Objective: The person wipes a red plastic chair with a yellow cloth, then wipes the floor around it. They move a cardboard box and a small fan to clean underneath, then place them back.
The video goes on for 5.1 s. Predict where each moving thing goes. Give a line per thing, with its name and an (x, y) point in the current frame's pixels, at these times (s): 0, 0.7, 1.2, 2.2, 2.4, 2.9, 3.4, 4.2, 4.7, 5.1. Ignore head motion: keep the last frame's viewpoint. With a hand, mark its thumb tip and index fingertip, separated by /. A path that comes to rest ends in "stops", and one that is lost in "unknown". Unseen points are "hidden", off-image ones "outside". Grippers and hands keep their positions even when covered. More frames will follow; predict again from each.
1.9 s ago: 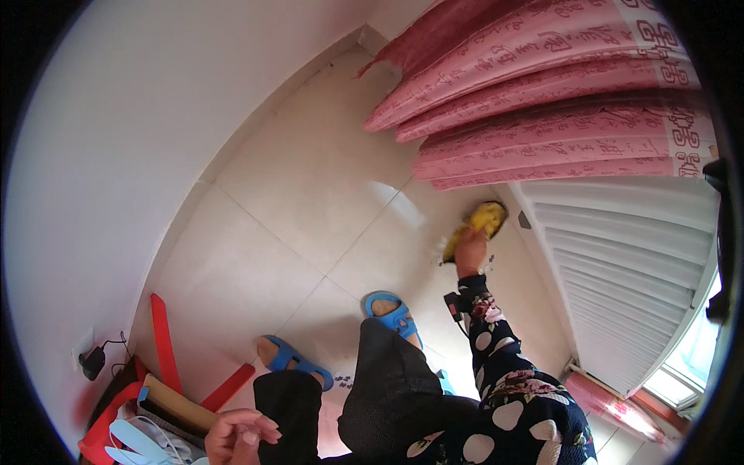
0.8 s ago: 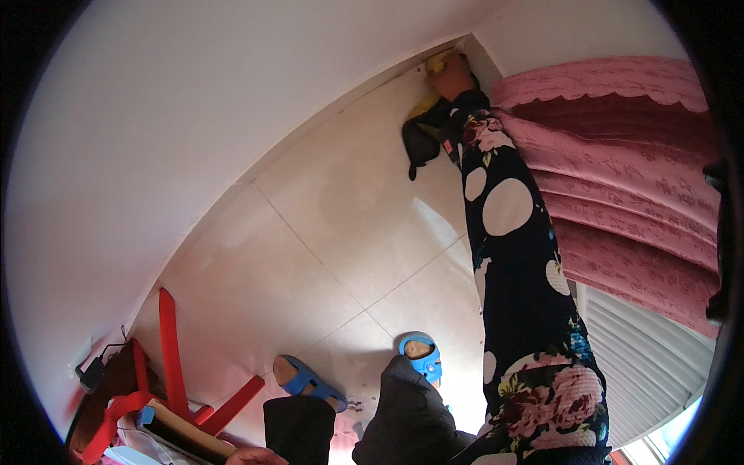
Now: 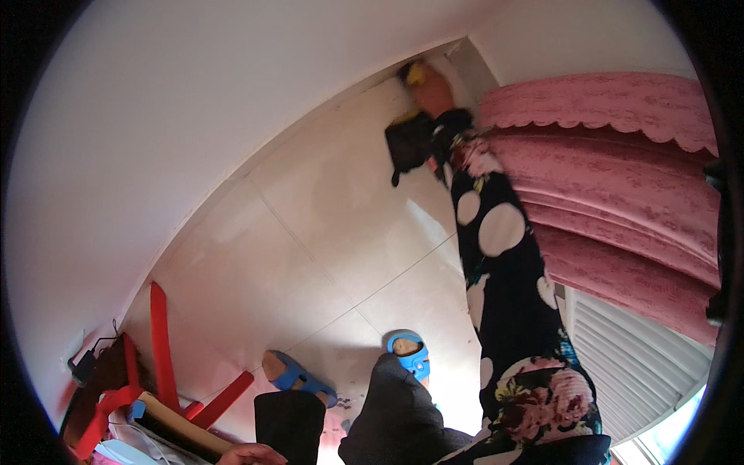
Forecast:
yellow and dark gray cloth: (410, 120) (362, 151) (335, 202) (246, 221) (250, 240) (240, 260) (335, 231) (368, 221) (469, 275) (513, 299)
left hand: (259, 463)/(268, 449) outside/(279, 453) outside outside outside outside outside outside outside/(338, 462) outside/(326, 461)
right hand: (403, 86)/(406, 69) (350, 119)/(351, 107) (340, 199)/(335, 179) (239, 217)/(238, 199) (215, 234)/(212, 225) (204, 289)/(184, 273) (334, 245)/(323, 224) (368, 233)/(369, 213) (502, 228)/(512, 223) (526, 289)/(529, 292)

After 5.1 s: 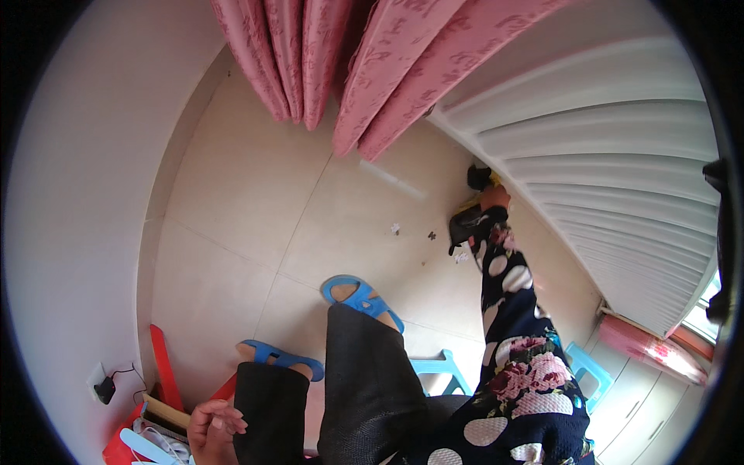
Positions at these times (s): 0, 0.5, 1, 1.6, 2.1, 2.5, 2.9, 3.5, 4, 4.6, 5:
yellow and dark gray cloth: (473, 203) (313, 186) (488, 235) (293, 263) (305, 228) (327, 261) (337, 309) (261, 308) (286, 301) (204, 271) (291, 305)
left hand: (217, 418)/(224, 402) (200, 413)/(203, 401) (210, 428)/(213, 413) (228, 438)/(228, 422) outside/(221, 458) outside outside outside outside outside outside
right hand: (481, 186)/(488, 187) (327, 212)/(319, 192) (475, 229)/(487, 215) (293, 253)/(271, 235) (315, 224)/(302, 206) (352, 287)/(329, 273) (341, 295)/(326, 303) (287, 319)/(283, 316) (298, 294)/(284, 303) (217, 282)/(208, 288) (312, 314)/(307, 321)

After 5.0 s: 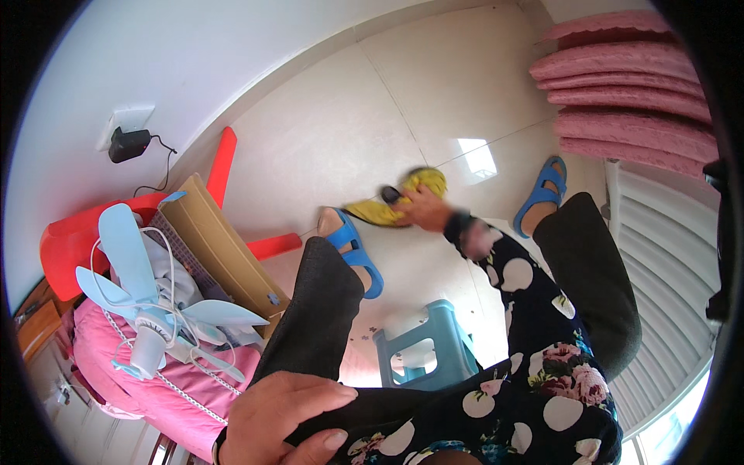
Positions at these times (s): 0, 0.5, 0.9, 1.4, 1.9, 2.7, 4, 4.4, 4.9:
yellow and dark gray cloth: (395, 200) (436, 151) (432, 165) (477, 285) (471, 205) (525, 314) (524, 301) (588, 272) (622, 317)
left hand: (335, 430)/(341, 392) (372, 436)/(380, 399) (406, 426)/(416, 384) (431, 349)/(423, 312) (407, 346)/(406, 314) (423, 226)/(416, 219) (418, 267)/(415, 260) (462, 143)/(457, 145) (540, 98)/(536, 101)
right hand: (410, 220)/(398, 224) (443, 166)/(437, 166) (440, 191)/(432, 189) (473, 290)/(473, 292) (477, 228)/(469, 229) (541, 326)/(530, 318) (515, 329)/(518, 319) (582, 300)/(586, 288) (613, 327)/(617, 325)

